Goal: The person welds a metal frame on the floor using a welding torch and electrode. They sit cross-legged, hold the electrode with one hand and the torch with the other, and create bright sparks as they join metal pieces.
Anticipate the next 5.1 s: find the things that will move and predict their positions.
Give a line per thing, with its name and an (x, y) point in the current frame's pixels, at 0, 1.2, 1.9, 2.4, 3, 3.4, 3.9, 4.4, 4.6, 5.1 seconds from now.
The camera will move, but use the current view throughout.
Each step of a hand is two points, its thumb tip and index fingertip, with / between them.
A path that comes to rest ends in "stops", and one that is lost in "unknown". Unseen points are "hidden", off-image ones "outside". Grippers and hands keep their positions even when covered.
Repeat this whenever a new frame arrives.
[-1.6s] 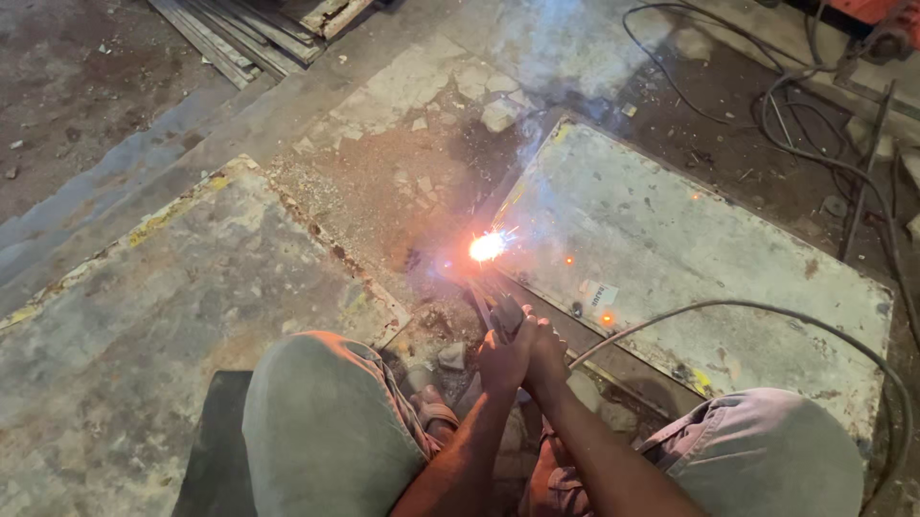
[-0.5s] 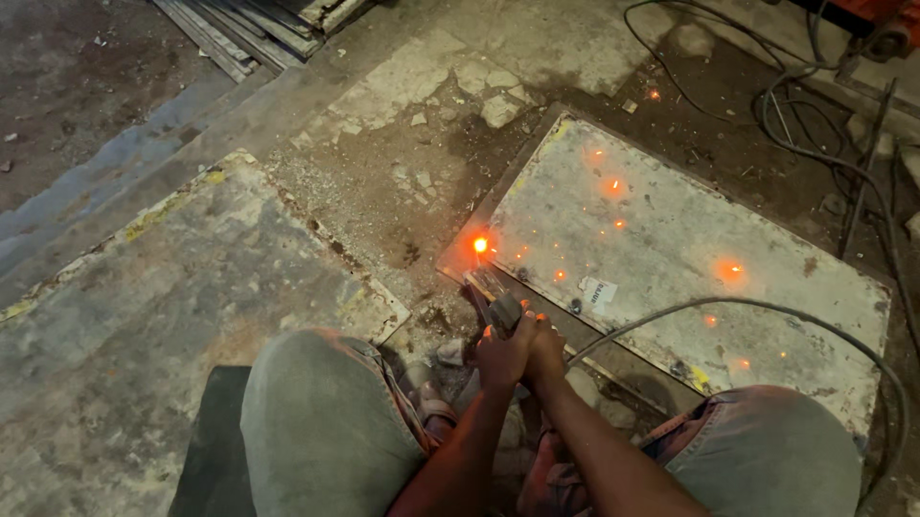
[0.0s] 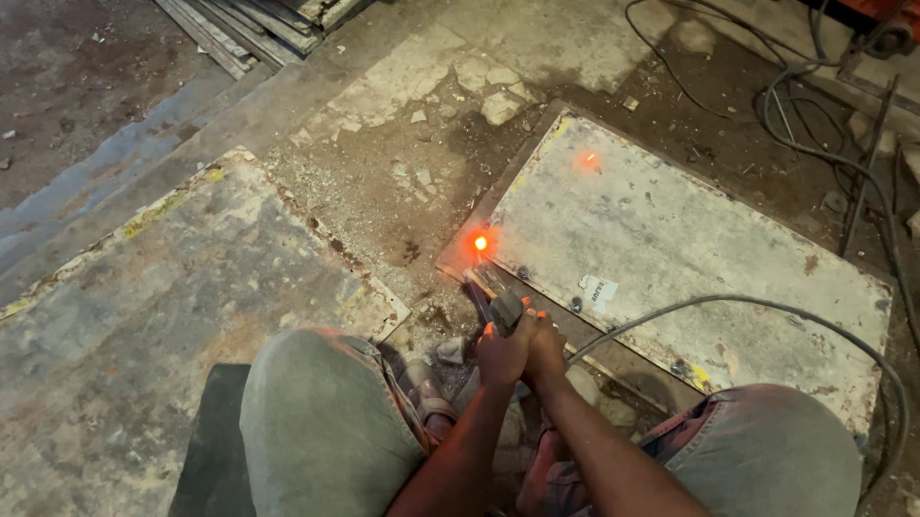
left hand: (531, 309)/(500, 323) (535, 313)/(518, 320) (531, 320)/(504, 325) (527, 313)/(515, 322) (529, 319)/(508, 327) (527, 313)/(520, 314) (527, 316)/(512, 325) (527, 316)/(515, 316) (527, 316)/(520, 314) (529, 320)/(514, 320)
right hand: (508, 340)/(527, 297) (514, 341)/(533, 302) (509, 327)/(531, 321) (510, 338)/(529, 299) (501, 335)/(526, 313) (519, 331)/(527, 304) (505, 336)/(526, 298) (511, 338)/(527, 297) (514, 339)/(525, 300) (503, 331)/(531, 304)

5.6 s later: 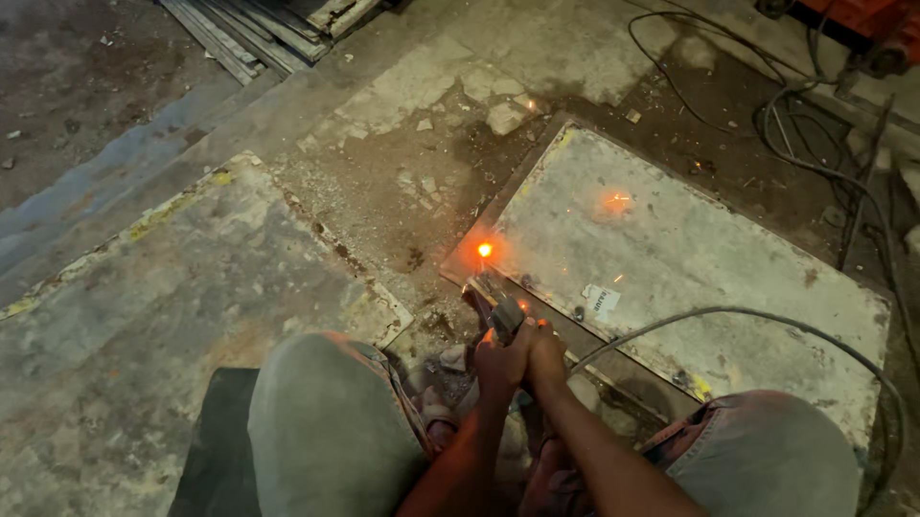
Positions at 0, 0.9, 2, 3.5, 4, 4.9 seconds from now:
welding electrode holder with rod: (505, 310) (508, 306) (532, 304) stops
left hand: (531, 320)/(523, 315) (534, 324)/(518, 333) (551, 332)/(511, 312) (539, 329)/(506, 310) stops
right hand: (523, 328)/(537, 323) (517, 333)/(530, 303) (515, 331)/(533, 309) (515, 328)/(531, 311) (526, 323)/(532, 308) (529, 329)/(530, 317)

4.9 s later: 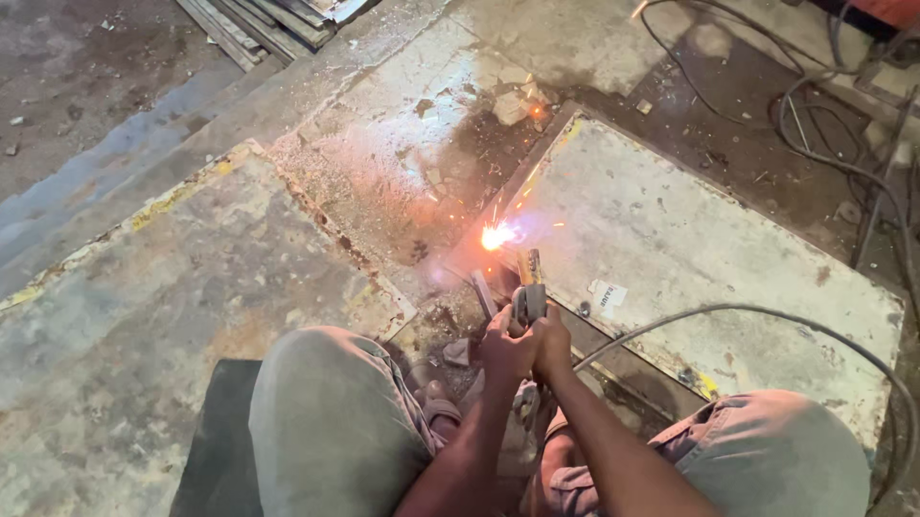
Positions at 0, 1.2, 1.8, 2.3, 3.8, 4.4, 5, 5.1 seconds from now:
welding electrode holder with rod: (530, 296) (527, 290) (531, 285) (526, 288) (526, 288) (519, 295) (507, 302) (505, 302)
left hand: (540, 322)/(520, 312) (536, 310)/(518, 293) (529, 304)/(514, 287) (531, 308)/(512, 290) (529, 308)/(513, 292) (528, 314)/(511, 306) (524, 314)/(501, 310) (523, 314)/(506, 313)
right hand: (532, 323)/(534, 311) (525, 312)/(529, 302) (518, 310)/(533, 294) (519, 315)/(532, 301) (544, 296)/(526, 301) (518, 314)/(529, 299) (505, 330)/(530, 307) (505, 327)/(531, 306)

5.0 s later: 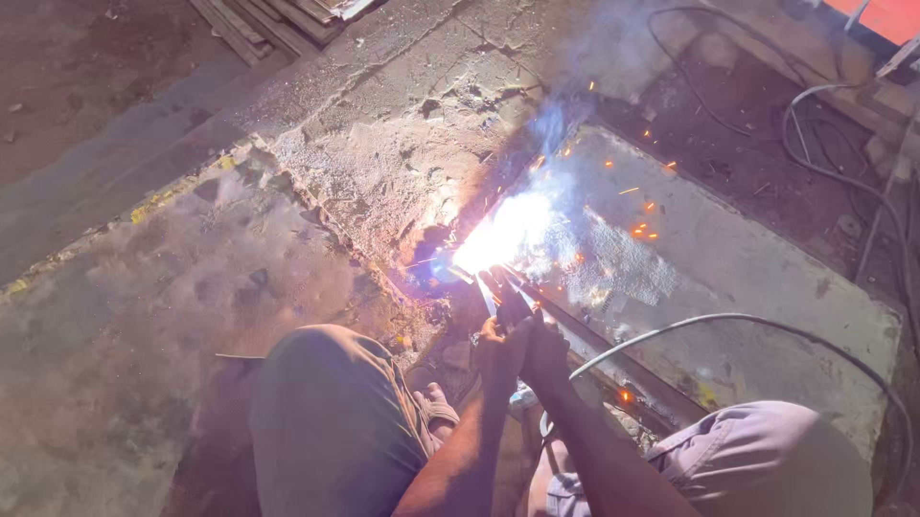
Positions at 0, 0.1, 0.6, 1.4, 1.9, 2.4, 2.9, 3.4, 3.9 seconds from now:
right hand: (508, 335)/(533, 311) (508, 331)/(534, 310) (524, 334)/(532, 303) (526, 329)/(531, 297) (520, 339)/(527, 296) (513, 338)/(525, 298) (525, 333)/(531, 315) (528, 323)/(535, 295) (527, 340)/(537, 302)

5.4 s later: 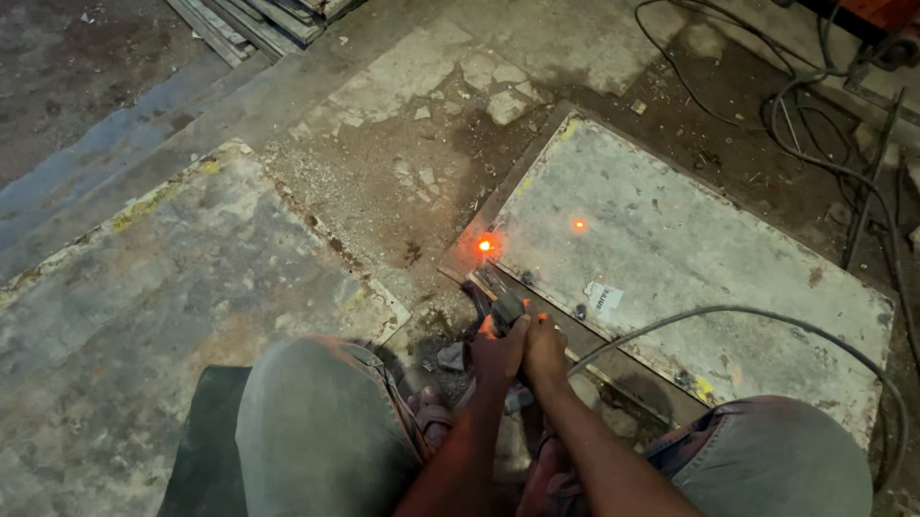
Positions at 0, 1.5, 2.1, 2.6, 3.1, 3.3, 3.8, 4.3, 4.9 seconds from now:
right hand: (522, 327)/(530, 297) (509, 334)/(525, 295) (519, 326)/(525, 295) (514, 329)/(528, 297) (507, 334)/(525, 304) (502, 332)/(529, 299) (524, 326)/(528, 295) (511, 339)/(528, 298) (515, 334)/(523, 301)

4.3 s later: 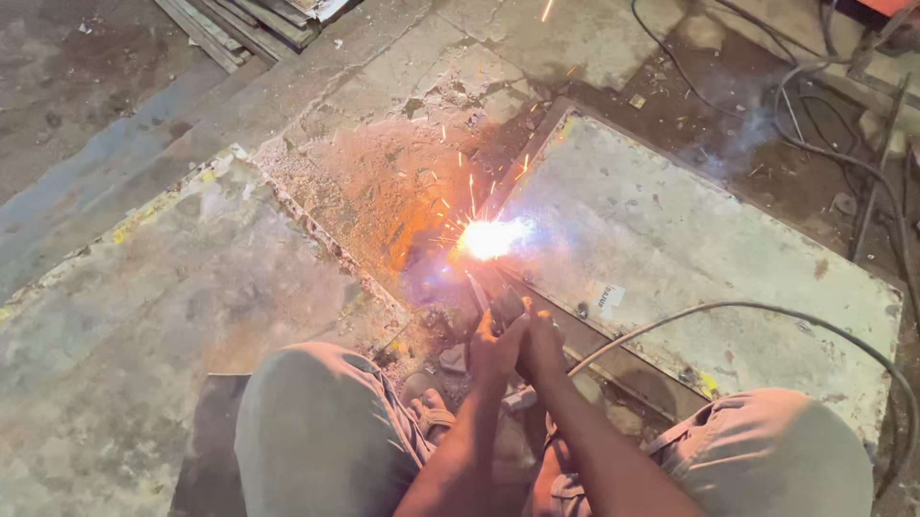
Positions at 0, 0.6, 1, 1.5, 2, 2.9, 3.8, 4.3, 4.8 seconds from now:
right hand: (513, 338)/(529, 296) (517, 333)/(525, 299) (513, 334)/(528, 297) (513, 335)/(524, 293) (509, 327)/(523, 291) (516, 331)/(519, 296) (517, 324)/(524, 315) (516, 328)/(521, 322) (516, 324)/(521, 314)

